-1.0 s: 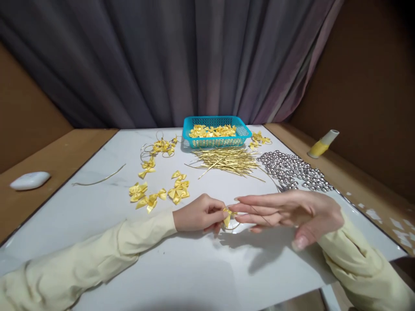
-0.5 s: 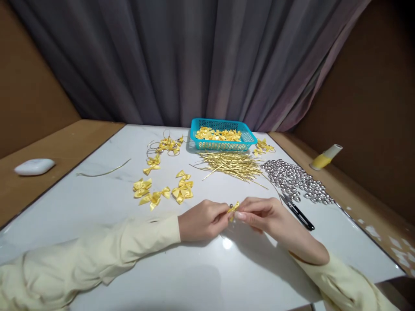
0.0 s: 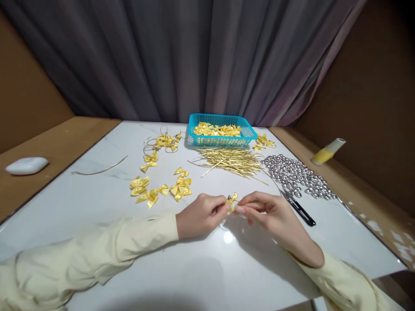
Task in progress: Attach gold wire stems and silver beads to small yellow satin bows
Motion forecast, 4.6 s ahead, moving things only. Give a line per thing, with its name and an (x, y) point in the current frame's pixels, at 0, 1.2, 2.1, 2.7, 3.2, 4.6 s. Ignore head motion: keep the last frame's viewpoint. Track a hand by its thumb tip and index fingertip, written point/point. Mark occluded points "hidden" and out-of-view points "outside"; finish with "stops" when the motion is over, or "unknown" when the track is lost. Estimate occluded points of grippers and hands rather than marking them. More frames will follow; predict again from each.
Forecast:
yellow satin bow with silver bead and gold wire: (231, 204) (230, 203) (237, 218) (236, 225) (240, 227) (240, 217)
left hand: (228, 207)/(221, 219) (227, 209)/(220, 220) (234, 222)/(223, 235) (234, 228)/(224, 241) (236, 230)/(225, 244) (236, 225)/(226, 237)
right hand: (237, 210)/(238, 213) (270, 216)/(276, 204) (249, 219)/(248, 225) (244, 223)/(241, 230) (244, 225)/(242, 232) (247, 227)/(246, 225)

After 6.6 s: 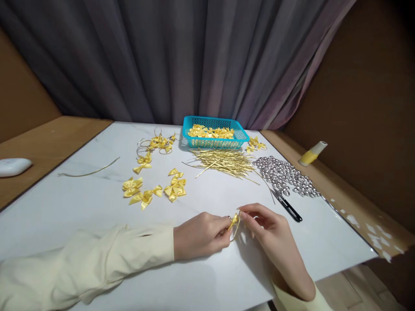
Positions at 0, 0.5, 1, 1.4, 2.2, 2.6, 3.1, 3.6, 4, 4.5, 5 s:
yellow satin bow with silver bead and gold wire: (234, 220) (230, 214) (229, 211) (234, 217) (237, 214) (235, 212) (238, 212) (240, 214) (240, 214) (240, 211) (241, 208)
left hand: (227, 232)/(222, 241) (228, 222)/(220, 233) (228, 219)/(216, 230) (235, 221)/(226, 235) (237, 217)/(236, 235) (236, 215)/(236, 233) (238, 217)/(236, 239) (241, 216)/(235, 241) (240, 219)/(238, 245) (243, 220)/(241, 239) (241, 214)/(241, 228)
right hand: (242, 214)/(239, 215) (249, 217)/(247, 217) (264, 225)/(259, 228) (284, 260)/(271, 251) (242, 236)/(234, 244) (273, 243)/(270, 247) (242, 225)/(234, 227) (239, 227)/(229, 228) (238, 227)/(229, 233) (239, 224)/(232, 236) (244, 222)/(238, 231)

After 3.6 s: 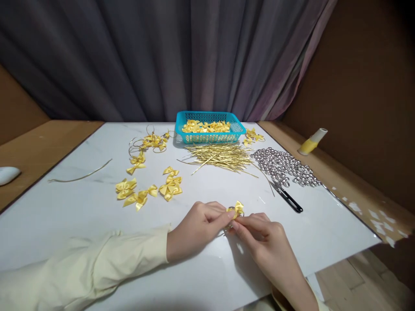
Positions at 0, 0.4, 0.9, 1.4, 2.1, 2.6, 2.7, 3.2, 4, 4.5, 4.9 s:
left hand: (236, 213)/(231, 239) (235, 216)/(234, 242) (238, 216)/(237, 236) (236, 210)/(237, 225) (238, 212)/(237, 227) (234, 211)/(235, 222) (233, 211)/(235, 223) (238, 216)/(237, 248) (233, 214)/(238, 227) (230, 216)/(236, 225) (229, 219)/(231, 231)
right hand: (234, 224)/(225, 225) (233, 224)/(225, 231) (235, 221)/(228, 234) (239, 219)/(234, 229) (245, 214)/(236, 216) (247, 235)/(238, 243) (239, 233)/(233, 251) (235, 224)/(232, 249) (237, 225)/(231, 233) (240, 221)/(240, 227) (240, 216)/(240, 226)

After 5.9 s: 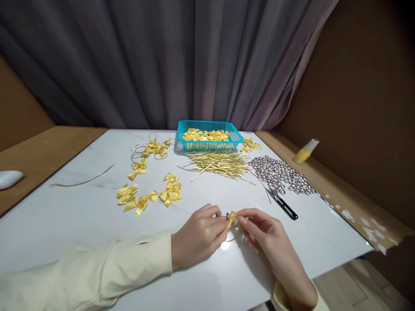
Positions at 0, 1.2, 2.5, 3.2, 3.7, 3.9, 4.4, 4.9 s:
left hand: (229, 227)/(228, 235) (228, 233)/(230, 235) (226, 219)/(227, 229) (226, 222)/(229, 227) (226, 222)/(226, 230) (225, 224)/(228, 229) (227, 229)/(232, 227) (227, 234)/(232, 235)
right hand: (240, 217)/(237, 219) (247, 223)/(242, 213) (242, 228)/(239, 227) (238, 224)/(237, 230) (234, 228)/(235, 237) (237, 225)/(235, 227) (243, 220)/(240, 219) (244, 220)/(241, 218)

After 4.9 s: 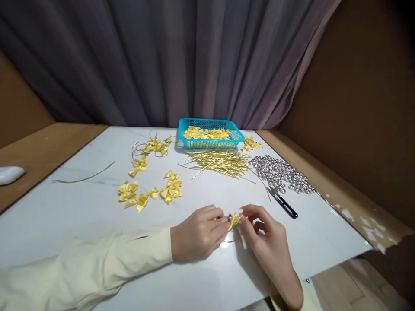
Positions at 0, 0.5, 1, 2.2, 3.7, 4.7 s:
yellow satin bow with silver bead and gold wire: (234, 220) (230, 213) (232, 213) (232, 213) (238, 215) (240, 209)
left hand: (227, 232)/(232, 232) (225, 222)/(230, 225) (229, 219)/(229, 229) (230, 220)/(234, 229) (235, 222)/(241, 225) (238, 213)/(240, 219)
right hand: (244, 218)/(242, 216) (242, 227)/(244, 217) (241, 232)/(236, 237) (234, 227)/(229, 232) (236, 224)/(231, 233) (238, 217)/(233, 231)

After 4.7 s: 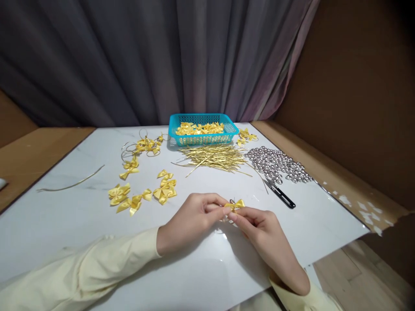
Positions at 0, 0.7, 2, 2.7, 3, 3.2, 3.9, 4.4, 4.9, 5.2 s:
yellow satin bow with silver bead and gold wire: (234, 206) (236, 205) (238, 201) (240, 200) (239, 201) (239, 199) (242, 199) (243, 199) (244, 201) (245, 204)
left hand: (231, 210)/(234, 215) (240, 209)/(234, 215) (237, 202)/(238, 209) (236, 201)/(240, 209) (237, 205)/(240, 208) (237, 204)/(240, 209) (238, 201)/(242, 209) (238, 201)/(242, 209) (237, 206)/(242, 210) (236, 208)/(243, 210)
right hand: (232, 214)/(228, 228) (235, 213)/(233, 232) (234, 212)/(234, 231) (237, 209)/(233, 224) (238, 210)/(231, 220) (237, 209)/(230, 219) (242, 212)/(235, 218) (242, 213)/(234, 216) (248, 218)/(239, 216) (248, 220)/(241, 219)

